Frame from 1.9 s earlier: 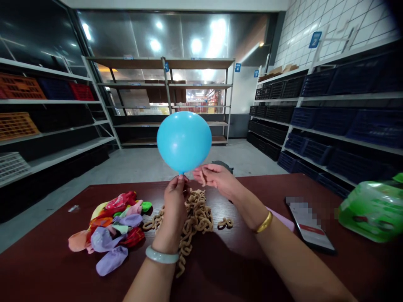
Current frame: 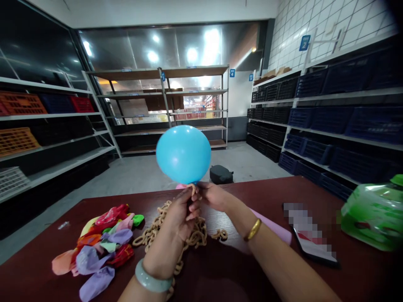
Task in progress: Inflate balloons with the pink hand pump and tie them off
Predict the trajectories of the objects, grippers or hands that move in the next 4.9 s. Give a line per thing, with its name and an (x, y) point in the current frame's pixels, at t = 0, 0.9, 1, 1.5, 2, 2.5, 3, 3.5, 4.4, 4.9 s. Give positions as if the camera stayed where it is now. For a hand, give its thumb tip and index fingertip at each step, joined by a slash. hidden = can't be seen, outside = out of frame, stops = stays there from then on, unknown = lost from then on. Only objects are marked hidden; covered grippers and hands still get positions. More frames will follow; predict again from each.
blue balloon: (183, 154) (183, 167) (191, 164) (183, 163) (179, 165) (170, 157) (172, 159) (163, 156) (168, 160) (168, 154)
tan plastic link clip: (192, 190) (183, 191) (183, 192) (187, 198) (191, 199) (188, 194) (188, 193) (189, 195) (188, 198) (192, 195)
left hand: (197, 187)/(194, 192) (187, 189)/(188, 195) (188, 190)/(189, 195) (189, 192)/(192, 196) (188, 194)/(191, 196) (187, 191)/(191, 195) (186, 191)/(190, 192) (188, 191)/(192, 194) (187, 192)/(191, 197) (187, 191)/(190, 199)
right hand: (193, 191)/(192, 196) (187, 195)/(187, 196) (185, 195)/(186, 197) (190, 192)/(187, 193) (191, 194)/(192, 195) (192, 188)/(191, 190) (191, 187)/(190, 191) (189, 187)/(189, 189) (188, 191)/(189, 193) (189, 184)/(190, 187)

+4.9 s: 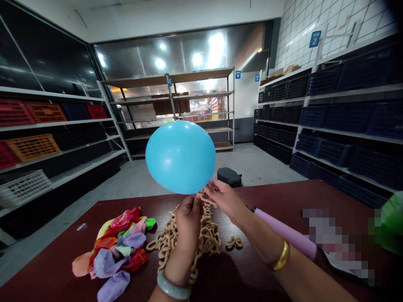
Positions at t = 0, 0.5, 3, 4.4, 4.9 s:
blue balloon: (181, 157) (187, 173) hidden hidden hidden
tan plastic link clip: (206, 200) (214, 196) hidden hidden hidden
pink balloon: hidden hidden (161, 200) (185, 196) (185, 197)
pink hand pump: (281, 231) (281, 231) hidden (245, 206) (234, 215)
left hand: (200, 195)/(203, 204) (212, 199)/(213, 209) (174, 196)/(183, 195) (181, 195)/(185, 194) (187, 193)/(191, 194)
right hand: (203, 188)/(203, 191) (214, 180)/(215, 185) (171, 189)/(170, 189) (244, 215)/(242, 199) (231, 220)/(230, 206)

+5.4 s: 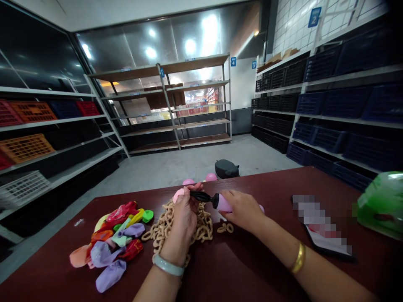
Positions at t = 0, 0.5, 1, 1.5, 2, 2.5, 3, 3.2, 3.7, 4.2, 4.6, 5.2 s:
pink balloon: (179, 195) (181, 195) (180, 193) (183, 194) (181, 192) (157, 188) (153, 183) (155, 183) (153, 185) (172, 189) (174, 188) (122, 189)
pink hand pump: (225, 204) (223, 204) (224, 204) (224, 204) (223, 207) (220, 210) (225, 204) (226, 205) (226, 204) (221, 211) (221, 210) (216, 219)
left hand: (189, 187)/(192, 188) (195, 188)/(200, 186) (191, 189)/(194, 187) (197, 190)/(199, 186) (195, 188)/(197, 189) (174, 184)/(176, 189) (169, 184)/(170, 184) (170, 184)/(171, 187) (171, 183)/(173, 184) (191, 188)/(195, 195) (193, 188)/(197, 193) (153, 184)/(151, 191)
right hand: (223, 211)/(223, 198) (221, 212)/(219, 197) (220, 211)/(220, 196) (221, 212)/(220, 196) (218, 215)/(218, 201) (217, 218)/(217, 203) (223, 212)/(222, 199) (224, 212)/(224, 200) (225, 212)/(224, 197) (218, 220)/(219, 207) (218, 219)/(219, 205) (214, 230)/(215, 216)

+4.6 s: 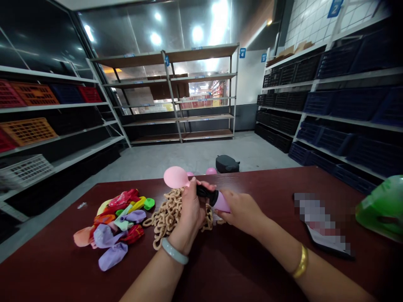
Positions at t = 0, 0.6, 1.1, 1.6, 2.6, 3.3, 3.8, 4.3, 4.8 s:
pink balloon: (176, 177) (124, 174) (167, 179) (127, 175) (165, 177) (126, 180) (165, 179) (118, 176) (153, 176)
pink hand pump: (222, 202) (217, 210) (218, 209) (217, 210) (219, 208) (231, 203) (222, 208) (224, 207) (226, 204)
left hand: (196, 178)/(199, 184) (155, 172)/(153, 179) (191, 179)/(193, 190) (162, 173)/(160, 180) (194, 178)/(197, 189) (164, 175)/(162, 181) (196, 181)/(197, 190) (163, 173)/(161, 180) (187, 176)/(189, 185)
right hand: (219, 210)/(220, 197) (215, 221)/(215, 207) (212, 222)/(215, 208) (214, 221)/(218, 208) (214, 220)/(216, 205) (229, 217)/(228, 202) (216, 223)/(220, 207) (221, 222)/(221, 206) (223, 216)/(225, 203)

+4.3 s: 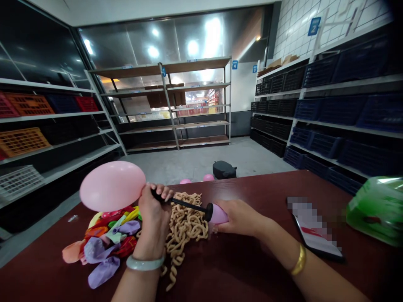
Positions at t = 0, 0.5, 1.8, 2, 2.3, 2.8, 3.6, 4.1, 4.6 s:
pink balloon: (113, 186) (148, 185) (122, 188) (142, 187) (152, 186) (96, 188) (141, 188) (121, 186) (106, 190)
left hand: (158, 182)/(156, 189) (181, 184)/(184, 193) (164, 182)/(164, 189) (179, 185)/(180, 192) (191, 187)/(193, 198) (153, 181)/(150, 188) (184, 187)/(187, 197) (172, 183)/(172, 192) (159, 181)/(160, 189)
right hand: (215, 230)/(216, 213) (218, 224)/(220, 210) (222, 225)/(223, 211) (218, 227)/(221, 212) (212, 226)/(214, 211) (215, 226)/(215, 211) (215, 227)/(215, 211) (212, 227)/(213, 212) (219, 221)/(218, 205)

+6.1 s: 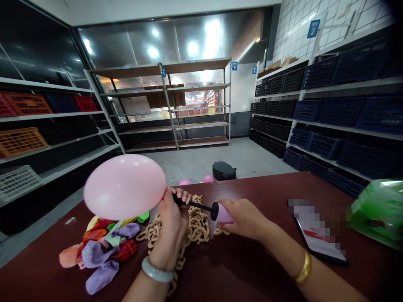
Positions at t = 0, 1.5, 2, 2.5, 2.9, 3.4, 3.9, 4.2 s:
pink balloon: (125, 186) (141, 185) (133, 186) (95, 190) (131, 187) (141, 182) (91, 190) (115, 188)
left hand: (173, 185)/(175, 193) (188, 188)/(189, 197) (186, 188)/(186, 197) (158, 183)/(157, 190) (181, 186)/(182, 195) (191, 190)/(192, 200) (155, 181)/(157, 189) (170, 183)/(171, 191)

